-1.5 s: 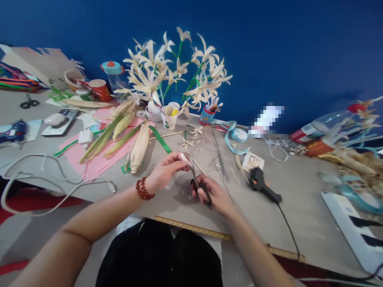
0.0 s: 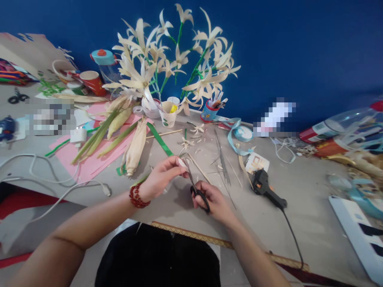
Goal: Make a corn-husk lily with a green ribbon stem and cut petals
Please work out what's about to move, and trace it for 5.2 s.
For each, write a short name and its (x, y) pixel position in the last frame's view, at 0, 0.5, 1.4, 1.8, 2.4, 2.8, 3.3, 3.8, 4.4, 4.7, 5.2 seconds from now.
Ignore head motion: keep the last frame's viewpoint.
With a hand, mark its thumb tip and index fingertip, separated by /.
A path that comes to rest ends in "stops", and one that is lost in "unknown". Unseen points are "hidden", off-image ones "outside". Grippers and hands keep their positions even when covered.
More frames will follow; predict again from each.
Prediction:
black-handled scissors: (194, 187) (194, 187) (194, 188) (194, 188) (194, 188) (195, 187) (211, 180) (216, 180) (195, 187) (195, 186) (193, 184)
small corn-husk petal: (182, 163) (182, 165) (186, 172) (186, 172) (186, 173) (186, 174) (195, 197) (198, 186) (184, 168) stops
left hand: (186, 168)/(185, 169) (186, 170)/(184, 172) (187, 175)/(184, 185) (187, 175)/(183, 184) (187, 176)/(184, 185) (187, 177)/(185, 185) (194, 201)/(190, 205) (198, 190)/(196, 188) (189, 171)/(185, 172) (186, 170)/(183, 172) (184, 167)/(183, 168)
right hand: (195, 196)/(197, 198) (192, 195)/(199, 200) (197, 202)/(199, 200) (196, 200)/(199, 201) (195, 200)/(199, 201) (194, 196)/(201, 199) (196, 196)/(204, 187) (201, 192)/(208, 186) (194, 197)/(200, 196) (197, 197)/(200, 196) (193, 194)/(194, 194)

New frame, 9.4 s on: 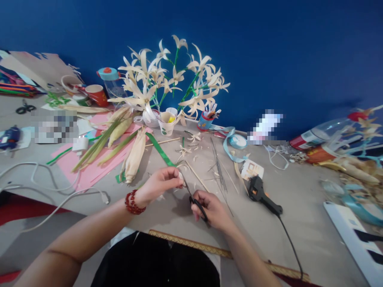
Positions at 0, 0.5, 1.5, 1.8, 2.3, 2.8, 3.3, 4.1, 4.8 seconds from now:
black-handled scissors: (190, 196) (192, 198) (205, 184) (206, 187) (210, 185) (208, 184) (192, 194) (193, 195) (193, 198)
small corn-husk petal: (181, 178) (181, 180) (185, 186) (193, 197) (191, 192) (190, 187) (179, 177) (182, 179) (183, 183)
left hand: (186, 181)/(178, 182) (184, 181)/(179, 183) (186, 188)/(183, 190) (192, 205)/(190, 206) (191, 194)/(191, 188) (192, 189)/(188, 190) (184, 180)/(180, 181) (185, 182)/(182, 182) (187, 187)/(182, 186)
right hand: (188, 205)/(198, 208) (190, 205)/(199, 208) (195, 200)/(201, 194) (194, 201)/(201, 191) (197, 198)/(204, 191) (195, 198)/(203, 194) (193, 207)/(197, 206) (194, 207)/(198, 206) (191, 209)/(199, 208)

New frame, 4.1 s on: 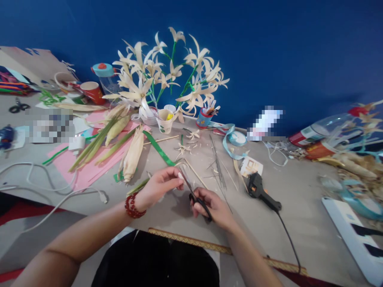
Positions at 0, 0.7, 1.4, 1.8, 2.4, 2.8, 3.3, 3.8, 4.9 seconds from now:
black-handled scissors: (192, 193) (192, 196) (191, 196) (192, 196) (192, 199) (193, 200) (202, 186) (234, 191) (236, 199)
small corn-husk petal: (180, 177) (182, 182) (181, 183) (182, 184) (182, 188) (181, 189) (183, 185) (182, 184) (180, 178)
left hand: (184, 180)/(181, 180) (186, 185)/(180, 184) (186, 185)/(180, 186) (187, 186)/(180, 186) (186, 188)/(182, 189) (186, 189)/(183, 188) (185, 183)/(182, 186) (184, 182)/(181, 187) (182, 181)/(181, 182)
right hand: (192, 205)/(197, 203) (190, 207)/(198, 206) (188, 208)/(198, 206) (188, 207)/(199, 206) (190, 211)/(201, 207) (191, 211)/(203, 207) (198, 196)/(203, 192) (231, 195)/(242, 203) (183, 192)/(178, 181)

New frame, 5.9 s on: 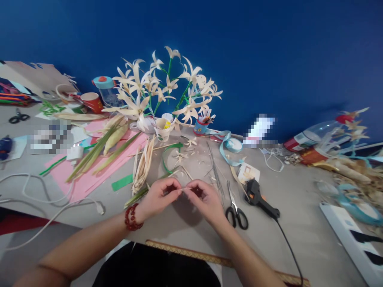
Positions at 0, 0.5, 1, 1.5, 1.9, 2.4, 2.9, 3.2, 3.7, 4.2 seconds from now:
right hand: (186, 190)/(187, 192) (186, 194)/(186, 199) (187, 192)/(188, 198) (190, 192)/(190, 197) (188, 193)/(187, 198) (190, 191)/(188, 191) (191, 190)/(190, 193) (187, 193)/(187, 199) (191, 191)/(190, 196) (199, 188)/(198, 191)

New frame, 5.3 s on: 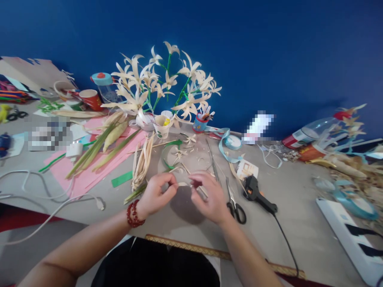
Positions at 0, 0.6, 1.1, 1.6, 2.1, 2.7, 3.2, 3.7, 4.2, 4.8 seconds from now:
small corn-husk petal: (183, 184) (183, 187) (183, 193) (185, 190) (184, 186) (184, 188) hidden hidden hidden hidden
left hand: (176, 185)/(174, 192) (181, 188)/(182, 188) (181, 191)/(179, 194) (181, 189)/(178, 192) (181, 186)/(178, 189) (179, 193)/(184, 189) (173, 187)/(177, 185) (178, 191)/(180, 195) stops
right hand: (195, 189)/(189, 182) (186, 188)/(186, 190) (186, 191)/(188, 193) (189, 187)/(191, 190) (190, 191)/(187, 181) (189, 193)/(185, 193) (191, 189)/(191, 193) (187, 190)/(187, 195) (185, 190)/(185, 191) (186, 189)/(186, 190)

